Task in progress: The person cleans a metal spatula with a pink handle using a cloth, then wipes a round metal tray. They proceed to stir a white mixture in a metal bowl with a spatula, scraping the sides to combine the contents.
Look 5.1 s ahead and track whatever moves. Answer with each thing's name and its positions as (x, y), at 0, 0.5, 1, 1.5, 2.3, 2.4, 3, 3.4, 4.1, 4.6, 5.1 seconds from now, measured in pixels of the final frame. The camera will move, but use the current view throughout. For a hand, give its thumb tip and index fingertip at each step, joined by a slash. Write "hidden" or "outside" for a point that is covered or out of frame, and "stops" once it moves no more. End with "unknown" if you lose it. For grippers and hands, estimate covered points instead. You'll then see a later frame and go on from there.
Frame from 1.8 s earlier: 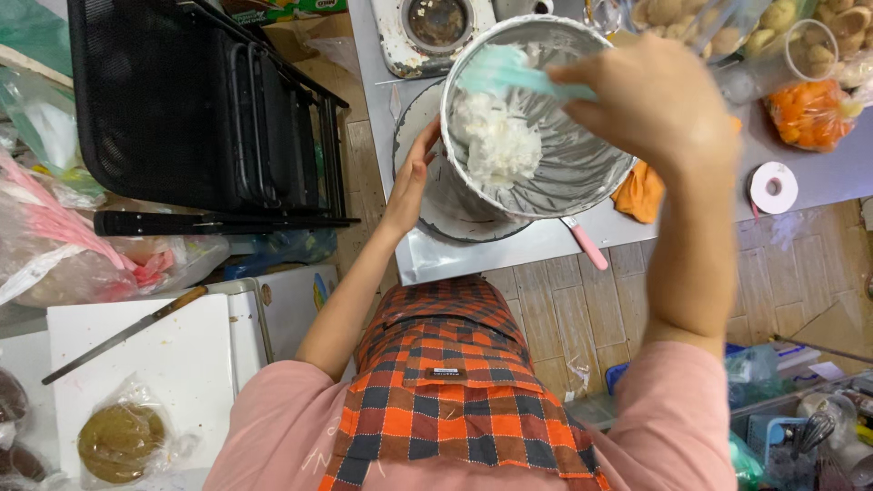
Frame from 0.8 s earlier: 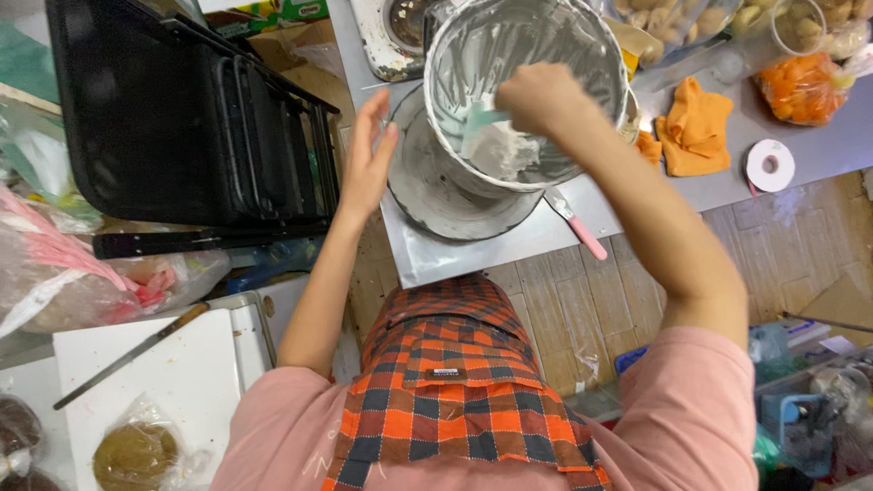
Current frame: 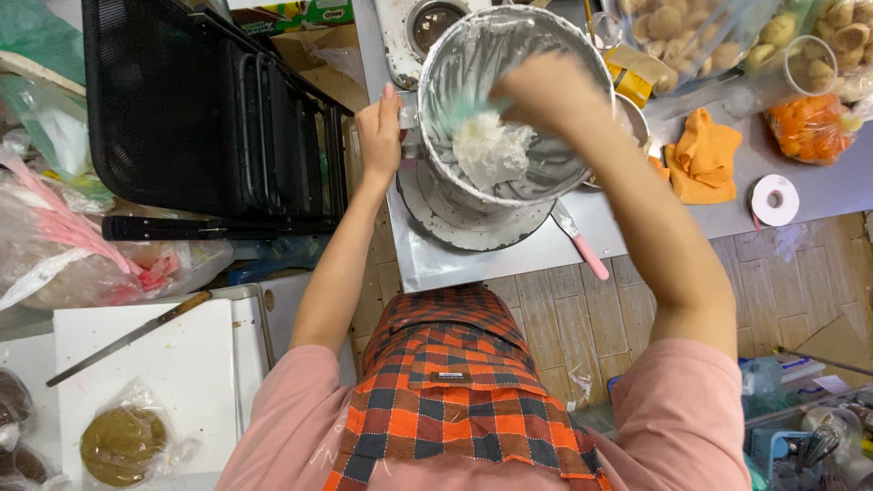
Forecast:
large metal mixing bowl with handle: (513, 112) (504, 127) (513, 128) (516, 128) (494, 134) (493, 134) (513, 157) (488, 165) (498, 161) (499, 171) (505, 178)
teal silicone spatula: (471, 106) (576, 83) (519, 81) (459, 124) (701, 188) (689, 176) (649, 115) (607, 184) (749, 285) (608, 159) (505, 285)
left hand: (385, 90)/(394, 123) (393, 155)/(397, 191) (396, 144)/(404, 178) (397, 143)/(405, 175) (379, 141)/(379, 175) (377, 142)/(379, 176) (433, 208)/(409, 197) (446, 234)/(428, 235) (448, 231)/(425, 239) (448, 243)/(424, 246) (453, 261)/(435, 271)
right hand: (500, 123)/(486, 103) (633, 92)/(639, 98) (587, 92)/(577, 77) (535, 131)/(534, 139) (777, 260)/(769, 222) (736, 240)/(728, 203) (753, 147)/(745, 125) (676, 209)/(656, 186) (710, 292)/(709, 272) (651, 219)/(645, 190) (548, 311)/(528, 306)

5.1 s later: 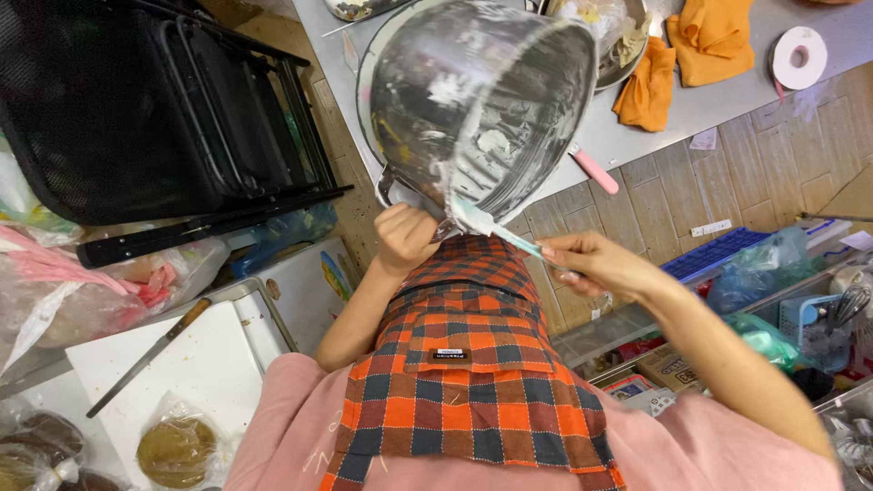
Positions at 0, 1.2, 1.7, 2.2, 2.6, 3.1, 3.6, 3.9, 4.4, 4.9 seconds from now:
large metal mixing bowl with handle: (480, 112) (461, 86) (476, 79) (479, 72) (482, 73) (481, 74) (487, 71) (485, 72) (480, 72) (471, 69)
teal silicone spatula: (502, 232) (478, 146) (456, 85) outside outside (487, 6) outside (457, 10) (431, 59) (424, 81)
left hand: (441, 217)/(423, 232) (395, 178)/(379, 171) (419, 170)/(402, 164) (401, 150)/(383, 144) (402, 153)/(389, 140) (402, 152)/(390, 135) (409, 150)/(395, 140) (412, 151)/(396, 141) (411, 152)/(395, 146) (406, 148)/(388, 141)
right hand: (551, 251)/(530, 249) (576, 174)/(536, 129) (483, 81)/(489, 76) outside outside (564, 27)/outside (573, 34)/(568, 2) (516, 22)/(513, 3) (495, 73)/(488, 54) (488, 80)/(465, 57)

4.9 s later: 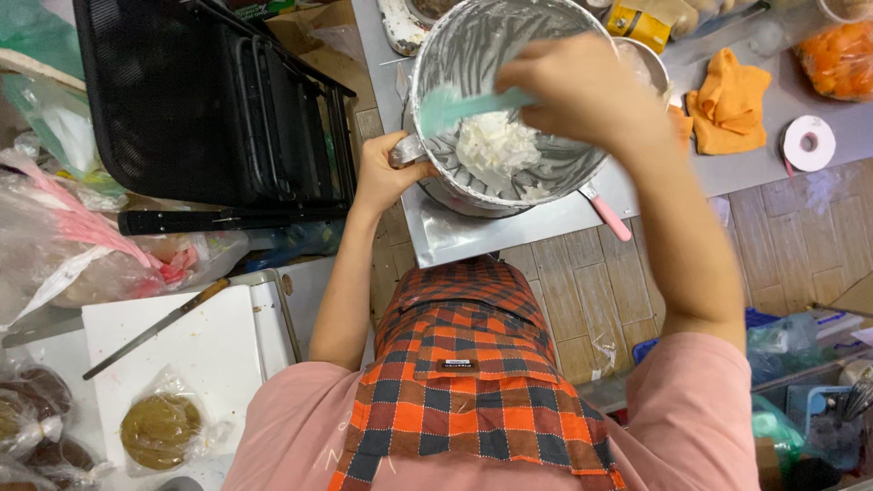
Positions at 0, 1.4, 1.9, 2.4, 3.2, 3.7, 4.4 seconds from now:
large metal mixing bowl with handle: (510, 104) (549, 85) (552, 50) (535, 34) (523, 48) (529, 61) (511, 75)
teal silicone spatula: (471, 106) (515, 85) (521, 62) (510, 12) (500, 26) (495, 67) (519, 48)
round metal turntable tray: (450, 202) (487, 166) (530, 139) stops
left hand: (440, 166)/(426, 157) (457, 171)/(445, 99) (431, 123)/(429, 56) (421, 74)/outside (410, 116)/(421, 57) (426, 138)/(426, 106) (375, 72)/(363, 31)
right hand: (528, 113)/(510, 90) (555, 97)/(551, 80) (572, 73)/(560, 57) (564, 34)/(553, 14) (547, 41)/(536, 21) (517, 65)/(526, 50) (550, 61)/(559, 53)

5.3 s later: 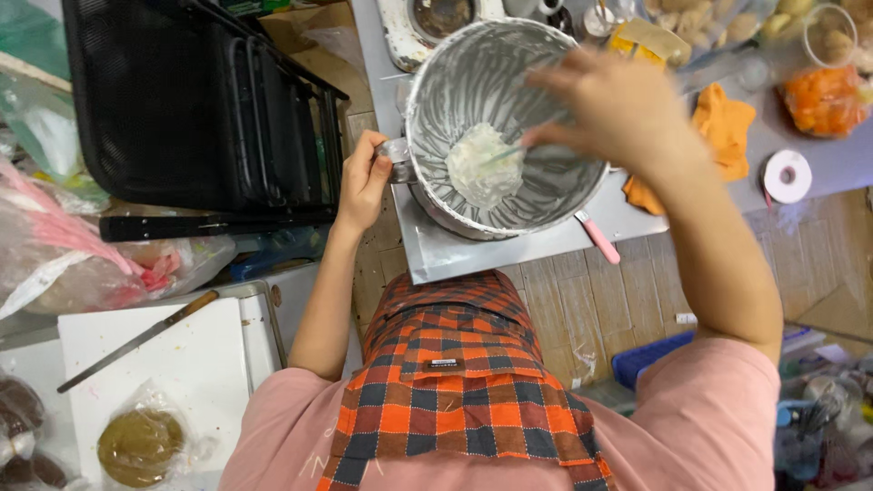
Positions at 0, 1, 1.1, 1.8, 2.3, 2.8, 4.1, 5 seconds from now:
large metal mixing bowl with handle: (505, 130) (648, 156) stops
teal silicone spatula: (502, 154) (682, 176) stops
small orange cloth: (641, 195) (667, 153) (677, 152) (741, 327) (619, 285) (594, 310) (584, 301) (617, 308)
left hand: (386, 154)/(390, 153) (411, 251)/(390, 235) (473, 288)/(456, 278) (656, 282)/(659, 292) (610, 297)/(618, 279) (576, 301)/(561, 272) (610, 330)/(608, 300) (623, 346)/(622, 308)
right hand: (531, 150)/(538, 82) (638, 172)/(656, 169) (662, 174)/(671, 169) (815, 388)/(753, 336) (747, 359)/(706, 331) (669, 374)/(651, 327) (682, 356)/(670, 297) (618, 299)/(606, 281)

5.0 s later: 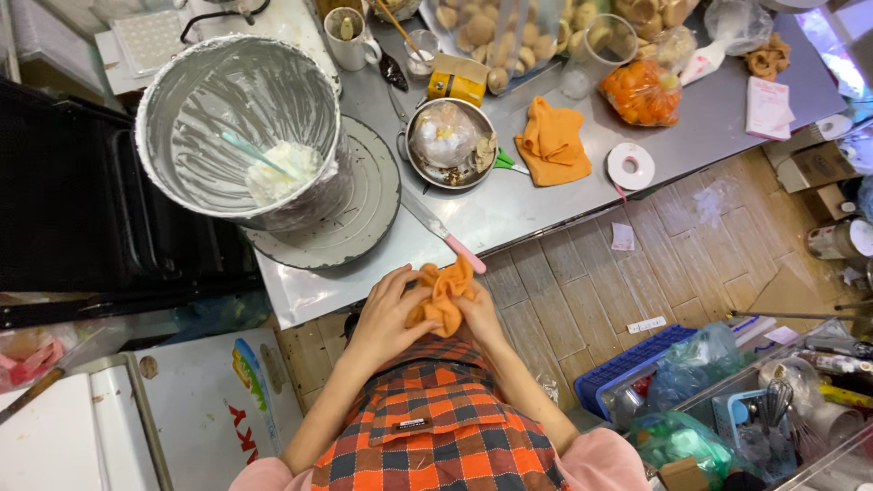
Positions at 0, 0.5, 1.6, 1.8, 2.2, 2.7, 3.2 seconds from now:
large metal mixing bowl with handle: (241, 134) (241, 134) (241, 134) (241, 134) (241, 134) (241, 134) (279, 148)
small orange cloth: (443, 296) (500, 215) (494, 199) stops
round metal turntable tray: (341, 207) (341, 207) (320, 212) (317, 212) (311, 222) (300, 228) (300, 228)
left hand: (437, 325)/(430, 291) (408, 310)/(400, 281) (321, 275)/(296, 251) (340, 273)/(318, 254) (400, 275)/(389, 248) (399, 254)/(371, 216) (317, 254)/(321, 249)
right hand: (447, 289)/(439, 276) (495, 217)/(519, 191) (457, 291)/(461, 261) (451, 293)/(452, 262) (443, 299)/(442, 266) (442, 303)/(441, 270) (433, 312)/(431, 278)

